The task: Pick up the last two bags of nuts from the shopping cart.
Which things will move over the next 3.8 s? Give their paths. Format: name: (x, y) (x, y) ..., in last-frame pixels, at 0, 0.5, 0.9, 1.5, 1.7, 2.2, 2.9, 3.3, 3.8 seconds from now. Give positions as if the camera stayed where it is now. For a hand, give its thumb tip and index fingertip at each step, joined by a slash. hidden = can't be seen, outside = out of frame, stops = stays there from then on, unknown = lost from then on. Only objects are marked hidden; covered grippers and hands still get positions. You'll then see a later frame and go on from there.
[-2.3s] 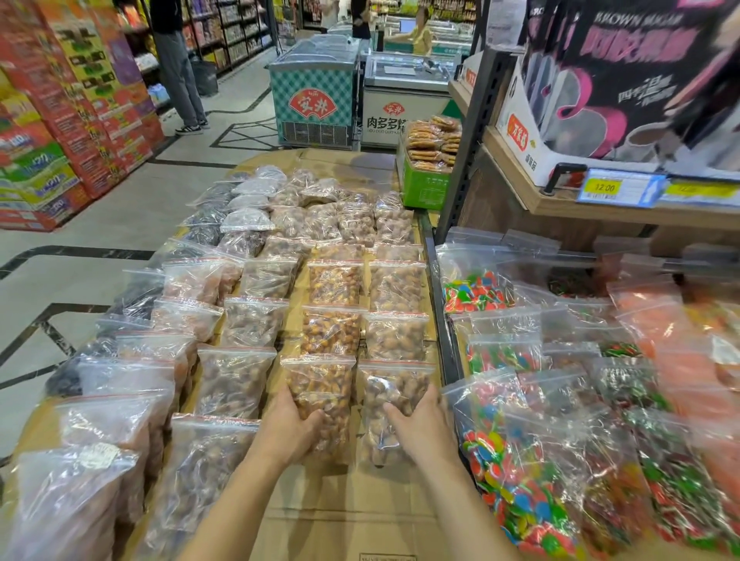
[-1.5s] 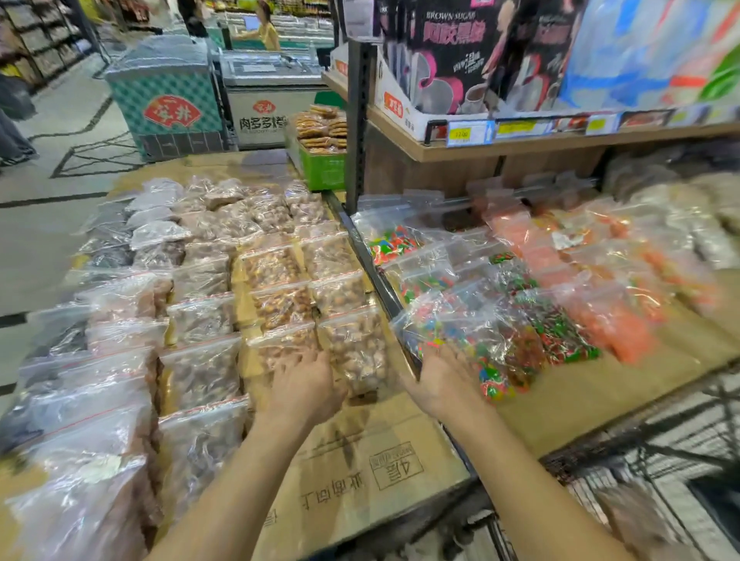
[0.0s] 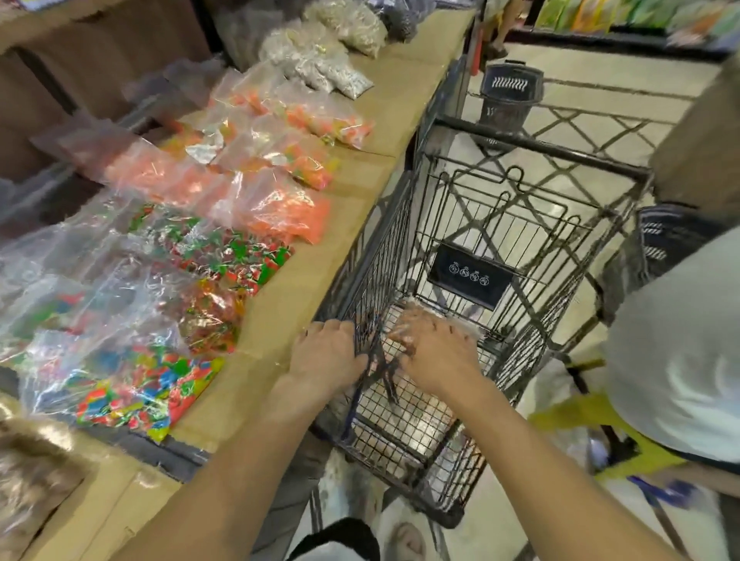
zip bag of golden-brown nuts with white label: hidden (416, 316) (416, 316) (420, 318) (418, 322) (416, 326) (406, 322) (406, 313) (402, 279)
zip bag of pale brown nuts: hidden (450, 329) (450, 329) (454, 332) (454, 337) (455, 341) (454, 341) (460, 337) (473, 305)
left hand: (366, 351)/(349, 323) (399, 316)/(389, 303) (410, 315)/(400, 309) (420, 322)/(409, 322) (420, 324)/(404, 321) (425, 331)/(406, 328) (413, 329)/(401, 325) (414, 322)/(402, 313) (415, 290)/(404, 283)
right hand: (395, 360)/(412, 323) (425, 326)/(458, 299) (434, 327)/(462, 305) (435, 329)/(460, 331) (443, 324)/(460, 339) (443, 332)/(463, 347) (440, 335)/(450, 338) (446, 328)/(456, 331) (457, 300)/(469, 299)

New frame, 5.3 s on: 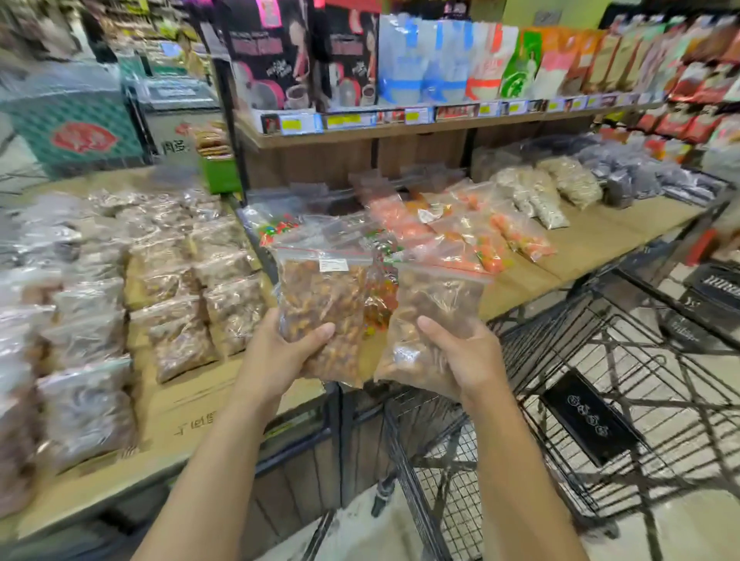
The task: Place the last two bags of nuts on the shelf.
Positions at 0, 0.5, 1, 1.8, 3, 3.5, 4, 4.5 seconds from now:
zip bag of golden-brown nuts with white label: (321, 315) (186, 347) (150, 355) (175, 373) (189, 388) (184, 382) stops
zip bag of pale brown nuts: (430, 329) (331, 332) (283, 328) (272, 353) (274, 372) (277, 368) (273, 375) (270, 380)
left hand: (333, 330)/(317, 309) (183, 365)/(167, 345) (155, 361)/(135, 351) (180, 365)/(163, 366) (186, 372)/(144, 373) (233, 345)/(220, 341) (246, 354)/(219, 335) (238, 328)/(221, 324)
right hand: (416, 320)/(433, 308) (289, 340)/(307, 320) (242, 326)/(260, 312) (246, 341)/(253, 326) (239, 344)/(258, 333) (257, 332)/(265, 330) (250, 338)/(257, 325) (258, 322)/(272, 314)

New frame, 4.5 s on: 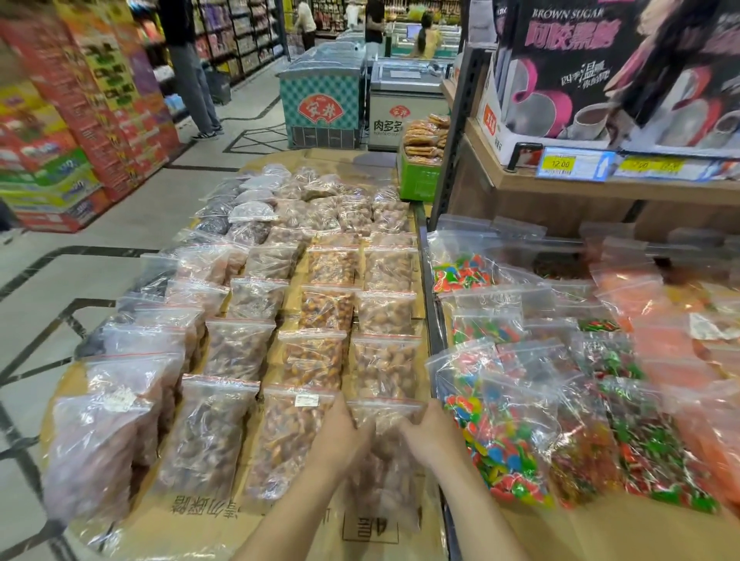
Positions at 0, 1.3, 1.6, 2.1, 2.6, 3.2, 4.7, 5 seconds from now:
left hand: (373, 416)/(356, 393) (386, 323)/(364, 304) (383, 319)/(364, 305) (381, 319)/(369, 299) (375, 275)/(368, 263) (381, 270)/(373, 248) (310, 303)/(296, 301) (313, 312)/(302, 294)
right hand: (399, 414)/(419, 401) (402, 329)/(418, 330) (399, 311)/(414, 300) (397, 315)/(417, 300) (398, 278)/(414, 268) (396, 271)/(416, 256) (322, 293)/(351, 279) (320, 308)/(357, 291)

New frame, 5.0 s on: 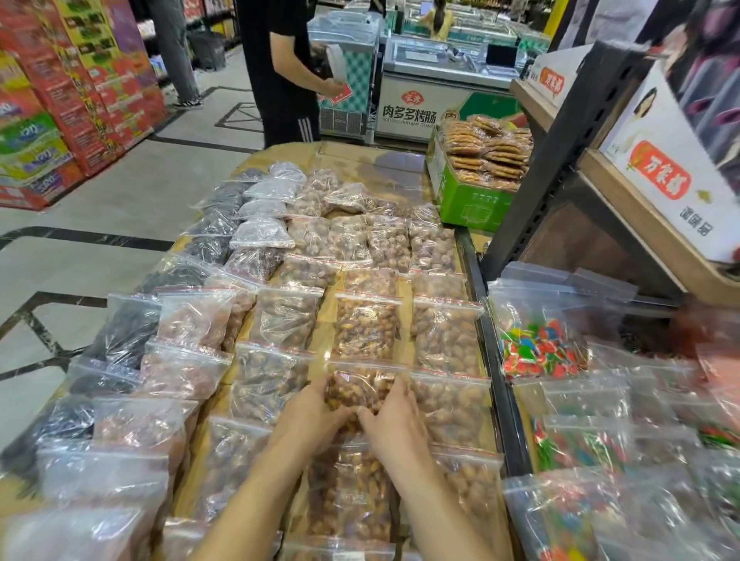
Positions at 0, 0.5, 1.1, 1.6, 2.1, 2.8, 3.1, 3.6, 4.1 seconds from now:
zip bag of golden-brown nuts: (350, 492) (350, 492) (345, 478) (345, 484) (354, 476) stops
zip bag of golden-brown nuts with white label: (341, 551) (341, 551) (341, 551) (341, 551) outside outside outside stops
left hand: (352, 405)/(333, 370) (340, 401)/(326, 364) (327, 497)/(313, 459) (321, 510)/(315, 458) outside outside outside/(191, 552) outside (231, 558)/(217, 497)
right hand: (362, 399)/(407, 370) (361, 401)/(402, 367) (354, 495)/(394, 457) (362, 499)/(403, 462) outside/(395, 551) outside/(403, 553) outside/(308, 542) outside/(280, 543) (242, 549)/(288, 508)

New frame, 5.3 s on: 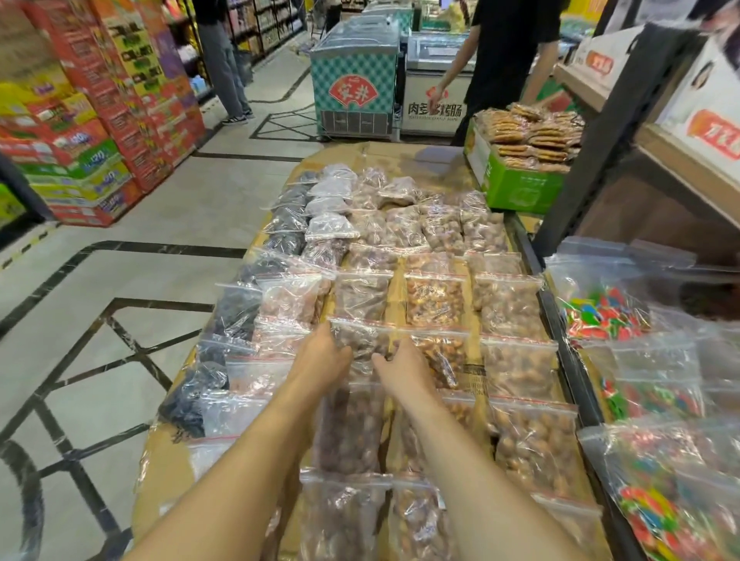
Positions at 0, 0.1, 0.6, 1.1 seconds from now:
left hand: (343, 348)/(331, 335) (343, 343)/(337, 334) (351, 350)/(340, 337) (350, 305)/(334, 286)
right hand: (376, 350)/(393, 341) (372, 347)/(389, 336) (358, 352)/(378, 337) (375, 303)/(382, 296)

